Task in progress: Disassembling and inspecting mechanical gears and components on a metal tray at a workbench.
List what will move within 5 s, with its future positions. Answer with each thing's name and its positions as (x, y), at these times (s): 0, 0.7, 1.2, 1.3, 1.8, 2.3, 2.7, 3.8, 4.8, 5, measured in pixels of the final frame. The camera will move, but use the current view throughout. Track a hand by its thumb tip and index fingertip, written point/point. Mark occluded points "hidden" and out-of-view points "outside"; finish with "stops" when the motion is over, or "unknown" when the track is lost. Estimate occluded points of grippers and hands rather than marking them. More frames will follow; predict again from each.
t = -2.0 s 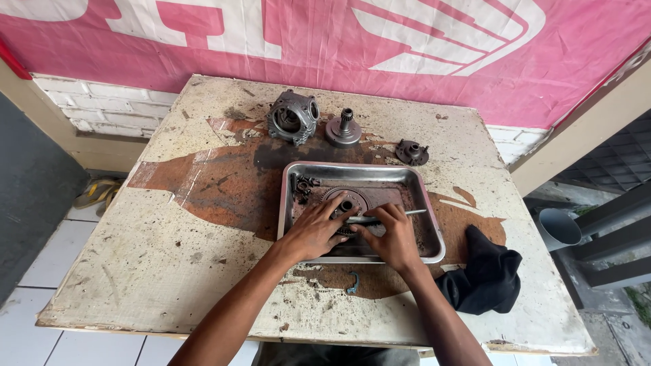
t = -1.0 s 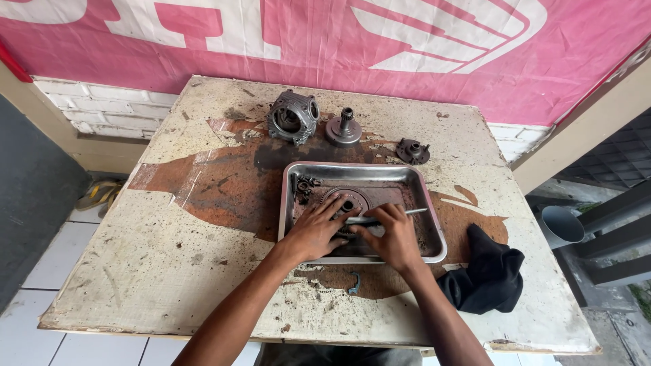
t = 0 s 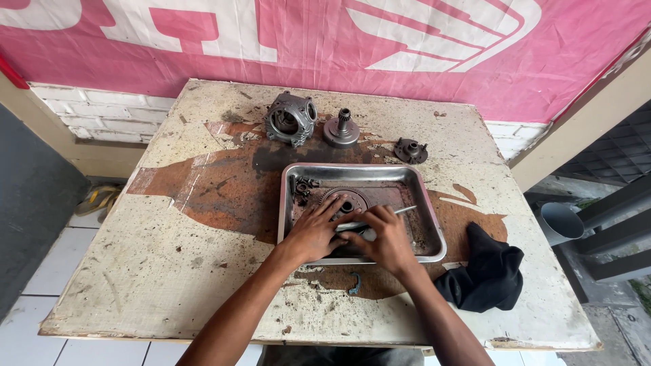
right hand: (341, 234)/(352, 223) (354, 230)/(363, 219) (352, 232)/(361, 220) (341, 237)/(353, 224) (337, 241)/(348, 228) (338, 237)/(349, 225) (343, 236)/(354, 224) (358, 229)/(366, 216) (345, 236)/(355, 223) (355, 228)/(365, 217)

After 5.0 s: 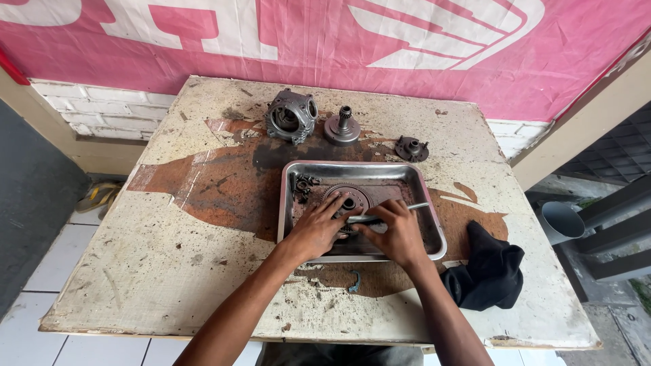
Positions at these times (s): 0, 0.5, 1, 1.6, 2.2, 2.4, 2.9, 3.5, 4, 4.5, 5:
right hand: (357, 228)/(367, 217) (365, 221)/(376, 212) (359, 228)/(368, 217) (349, 234)/(357, 220) (353, 229)/(363, 217) (349, 231)/(359, 220) (347, 230)/(358, 219) (354, 224)/(365, 214) (347, 232)/(357, 221) (342, 237)/(353, 225) (349, 233)/(359, 220)

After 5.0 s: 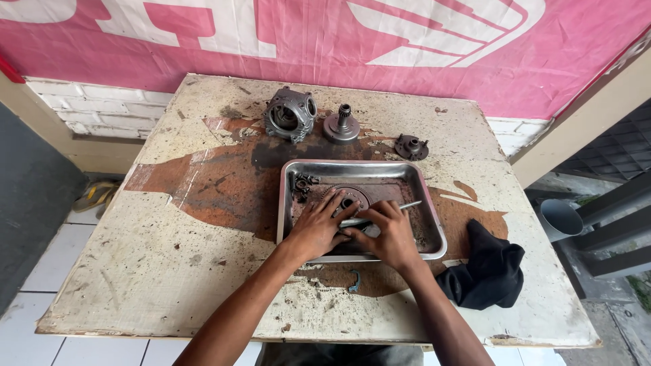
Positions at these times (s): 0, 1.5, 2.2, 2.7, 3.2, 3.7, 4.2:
slim metal hand tool: (378, 215) (394, 210) (375, 217) (381, 214) (386, 212) (391, 211) (384, 214)
right hand: (347, 232)/(357, 219) (365, 221)/(375, 211) (344, 235)/(353, 223) (350, 230)/(359, 219) (357, 225)/(368, 214) (361, 222)/(371, 213) (353, 227)/(362, 216)

